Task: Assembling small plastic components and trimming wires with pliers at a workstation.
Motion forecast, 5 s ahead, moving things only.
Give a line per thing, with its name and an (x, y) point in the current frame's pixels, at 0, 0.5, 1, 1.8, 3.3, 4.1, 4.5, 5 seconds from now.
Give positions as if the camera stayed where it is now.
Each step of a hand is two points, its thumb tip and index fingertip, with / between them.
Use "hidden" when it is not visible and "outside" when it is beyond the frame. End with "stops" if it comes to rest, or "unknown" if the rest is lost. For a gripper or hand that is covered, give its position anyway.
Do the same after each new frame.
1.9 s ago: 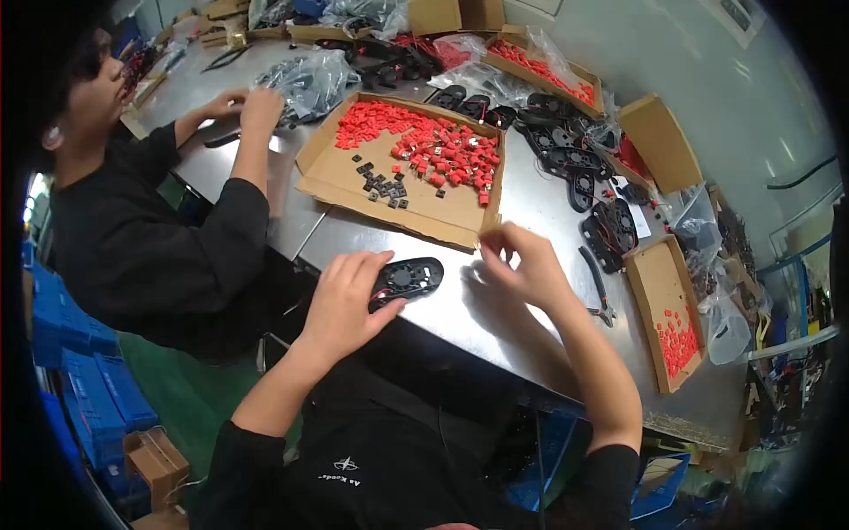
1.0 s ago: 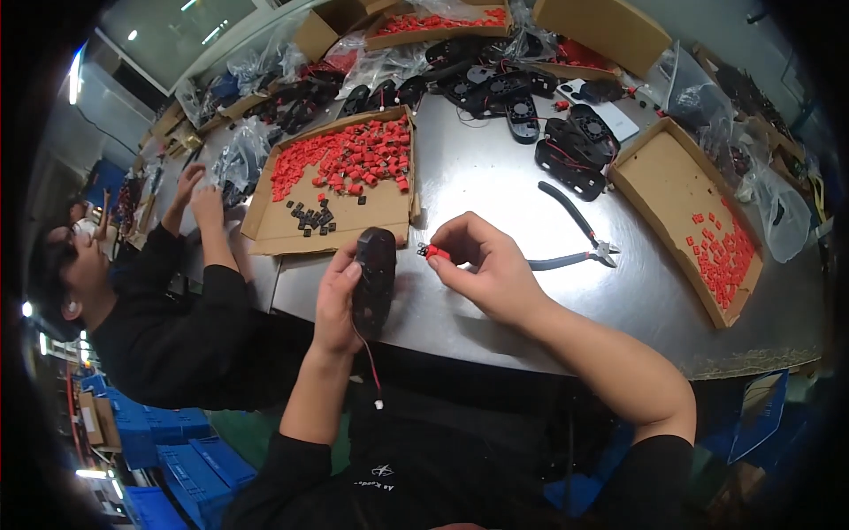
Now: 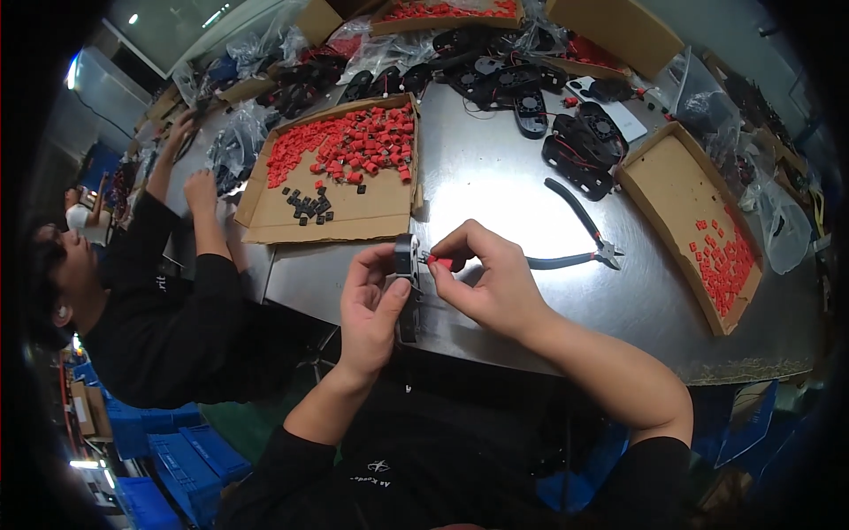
black oval fan housing with red wire: (407, 284) (411, 283) (405, 297) (432, 300) (491, 263) (505, 253) (484, 257) (466, 269)
red push-button switch: (440, 262) (429, 276) (420, 298) (446, 310) hidden hidden hidden (472, 274)
small red square clip: hidden hidden hidden hidden hidden hidden (425, 150) (530, 212)
left hand: (406, 283)/(394, 244) (413, 294)/(406, 257) (415, 325)/(415, 289) (436, 324)/(451, 297) (475, 278)/(474, 233) (487, 276)/(497, 266) (481, 283)/(481, 232) (462, 295)/(473, 236)
right hand: (434, 273)/(439, 256) (424, 287)/(428, 265) (431, 304)/(436, 221) (460, 324)/(443, 267) (499, 288)/(512, 246) (310, 182)/(307, 175) (429, 155)/(424, 142) (543, 226)/(536, 209)

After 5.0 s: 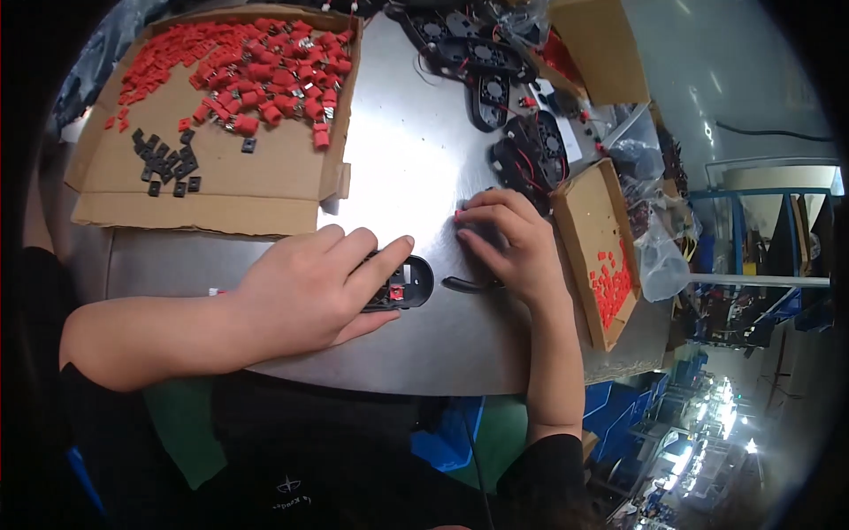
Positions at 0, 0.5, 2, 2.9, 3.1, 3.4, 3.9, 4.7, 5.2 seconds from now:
black oval fan housing with red wire: (387, 285) (389, 287) (406, 285) (415, 280) (418, 280) (417, 280) (419, 279) (407, 301) (408, 301)
red push-button switch: (395, 293) hidden (408, 291) (412, 290) (415, 290) hidden hidden hidden hidden
black-handled cutting pliers: (471, 285) (471, 285) (491, 250) (521, 310) (479, 304) (443, 294) (424, 305) (473, 294) (500, 290)
small red square clip: (459, 215) (402, 288) (409, 291) (412, 290) (415, 290) hidden hidden hidden hidden
left hand: (376, 314)/(404, 245) (382, 313)/(399, 243) (395, 310)/(399, 245) (401, 305)/(394, 246) (402, 301)/(399, 246) (391, 290)/(397, 248) (388, 287)/(395, 249) (386, 306)/(389, 259) (393, 307)/(404, 258)
right hand: (469, 234)/(470, 216) (416, 301)/(415, 288) (492, 244)/(522, 198) (582, 321)/(545, 248) (654, 354)/(559, 241) (630, 335)/(503, 222) (595, 388)/(471, 235) (619, 281)/(513, 302) (617, 374)/(460, 300)

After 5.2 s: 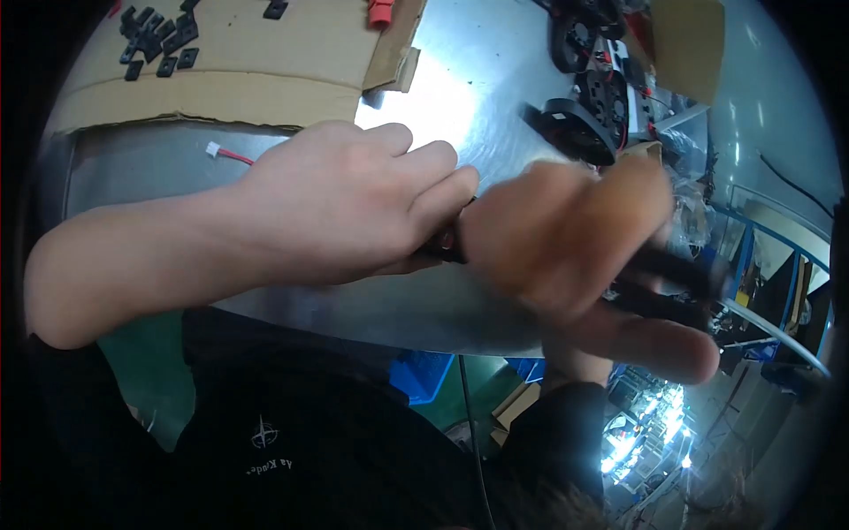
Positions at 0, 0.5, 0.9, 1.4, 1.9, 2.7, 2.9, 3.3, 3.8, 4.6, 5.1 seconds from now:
black oval fan housing with red wire: (443, 241) (462, 231) (463, 230) (459, 229) (452, 224) (463, 215) (468, 216) (469, 215) (469, 216) (431, 240) (435, 228)
red push-button switch: hidden hidden hidden (442, 245) (444, 236) (455, 228) hidden hidden hidden hidden hidden
black-handled cutting pliers: (597, 272) (546, 267) (552, 269) (501, 331) (541, 297) (543, 270) (551, 259) (520, 304) (526, 299) (556, 280) (598, 257)
small red square clip: hidden hidden hidden (442, 245) (444, 235) (455, 228) hidden hidden hidden hidden hidden
left hand: (422, 244)/(450, 188) (407, 210)/(429, 184) (406, 208)/(423, 186) (416, 230)/(430, 189) (414, 240)/(435, 183) (401, 224)/(440, 166) (402, 224)/(447, 167) (398, 221)/(443, 163) (399, 220)/(446, 165) (432, 236)/(431, 198) (421, 260)/(432, 215)
right hand: (698, 405)/(596, 297) (692, 413)/(612, 238) (685, 431)/(631, 245) (534, 499)/(528, 392) (637, 453)/(622, 320) (684, 370)/(624, 266) (710, 338)/(635, 235) (590, 506)/(578, 296) (596, 504)/(585, 301) (660, 435)/(480, 347) (612, 321)/(502, 319)

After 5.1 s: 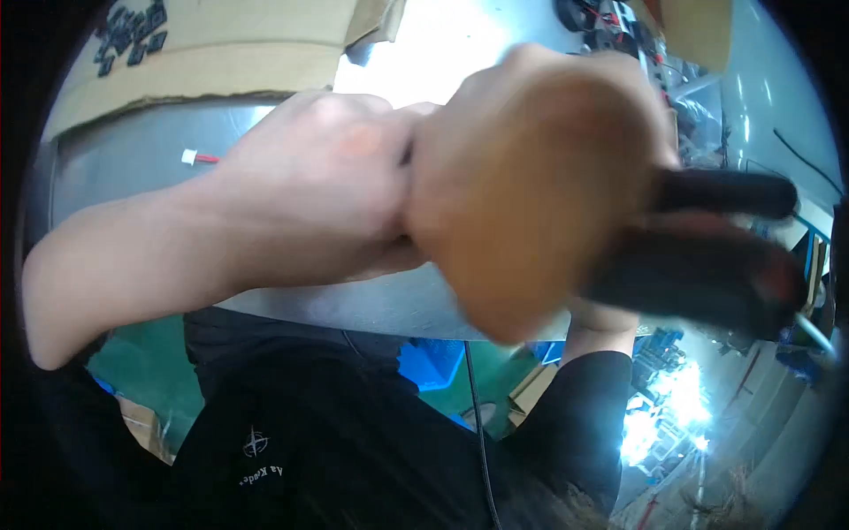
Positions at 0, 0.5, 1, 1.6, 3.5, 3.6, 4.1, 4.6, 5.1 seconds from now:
black oval fan housing with red wire: (436, 200) (440, 185) (461, 194) (443, 118) hidden hidden hidden hidden hidden
red push-button switch: hidden (451, 198) (459, 203) (456, 133) hidden hidden hidden hidden hidden
black-handled cutting pliers: (624, 225) (595, 281) (550, 298) (587, 154) (519, 120) stops
small red square clip: hidden (451, 198) (459, 202) (456, 133) hidden hidden hidden hidden hidden
black oval fan housing with red wire: hidden hidden hidden hidden (246, 235) (268, 213) (441, 112) (469, 168) (451, 149)
red push-button switch: hidden hidden hidden hidden hidden hidden (527, 131) (499, 158) (479, 159)
left hand: (423, 237)/(432, 186) (420, 216)/(451, 141) (421, 216)/(430, 157) (415, 152)/(462, 54) (217, 274)/(200, 123) (278, 239)/(281, 132) (480, 43)/(500, 59) (501, 132)/(501, 63) (483, 193)/(503, 89)
right hand: (645, 300)/(514, 299) (681, 484)/(711, 267) (613, 493)/(601, 299) (684, 183)/(654, 127) outside outside (528, 138)/(540, 108) (483, 177)/(520, 149) (455, 172)/(504, 150)

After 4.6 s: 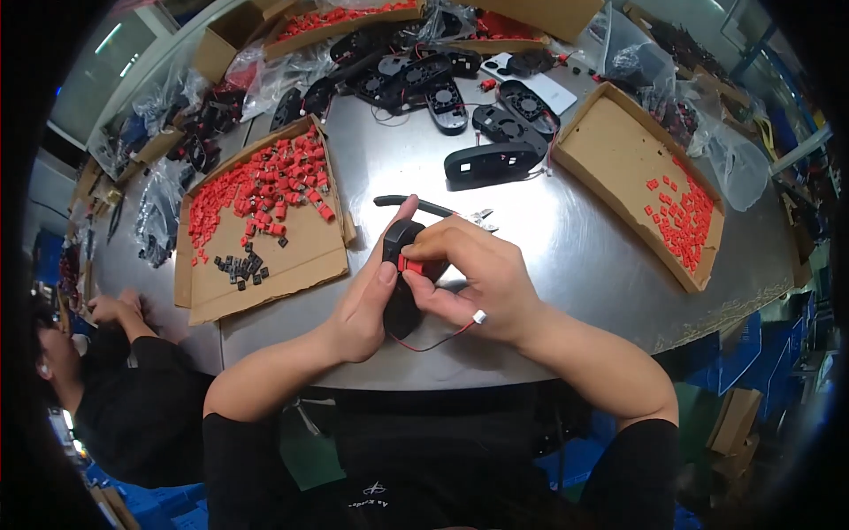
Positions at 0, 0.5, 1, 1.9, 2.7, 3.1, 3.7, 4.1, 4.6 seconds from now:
black oval fan housing with red wire: (403, 278) (392, 274) (338, 304) (404, 321) (448, 306) (417, 312) (412, 314) (416, 321) (416, 323)
red push-button switch: (411, 265) (403, 271) (409, 290) (417, 320) (422, 317) (425, 315) (421, 319) hidden hidden
small red square clip: hidden hidden hidden hidden hidden (504, 273) (492, 293) (423, 318) (425, 320)
left hand: (387, 257)/(411, 207) (418, 286)/(413, 223) (351, 328)/(365, 274) (417, 338)/(425, 281) (448, 327)/(443, 292) (424, 336)/(430, 281) (419, 339)/(427, 281) stops
right hand: (415, 278)/(415, 254) (407, 283)/(400, 262) (415, 289)/(400, 269) (430, 314)/(433, 304) (237, 223)/(232, 214) (502, 284)/(504, 268) (504, 305)/(501, 293) (438, 329)/(427, 317) (437, 331)/(428, 321)

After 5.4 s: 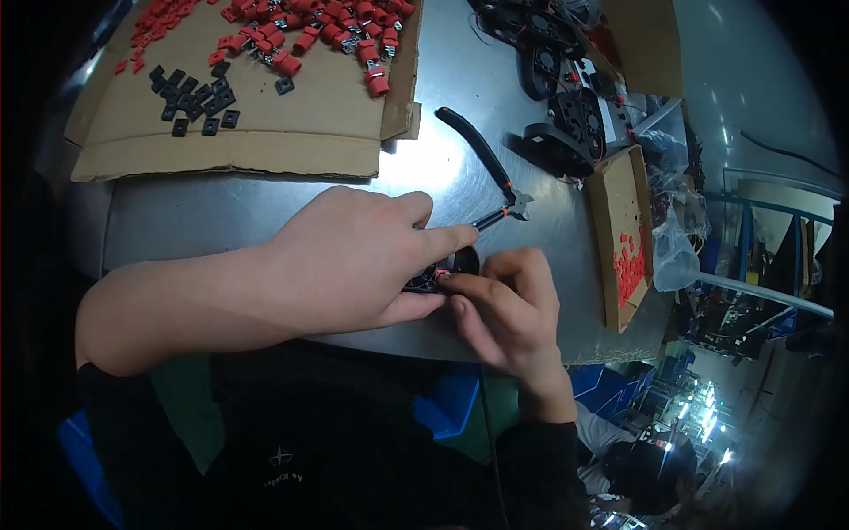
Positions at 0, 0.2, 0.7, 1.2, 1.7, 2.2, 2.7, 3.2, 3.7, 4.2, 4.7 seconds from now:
black-handled cutting pliers: (499, 200) (499, 200) (475, 178) (551, 289) (490, 291) (459, 320) (517, 303) (516, 258) (521, 275) (543, 300) (519, 313)
black oval fan housing with red wire: (431, 273) (429, 271) (426, 251) (427, 258) (440, 263) (449, 261) (439, 270) (430, 274) (424, 286) (451, 268) (453, 273)
left hand: (425, 304)/(454, 236) (425, 301)/(454, 234) (427, 282)/(427, 218) (426, 288)/(417, 232) (422, 286)/(417, 240) (419, 281)/(419, 241) (422, 275)/(425, 233) (405, 288)/(415, 240) (411, 294)/(416, 250) (427, 282)/(459, 231) (425, 274)/(453, 234)
right hand: (456, 303)/(453, 278) (459, 323)/(448, 282) (444, 231)/(460, 127) (702, 388)/(688, 205) (604, 463)/(610, 186) (487, 519)/(573, 236) (658, 408)/(528, 328) (643, 239)/(550, 293) (646, 280)/(526, 332) (668, 426)/(581, 264) (615, 456)/(545, 284)

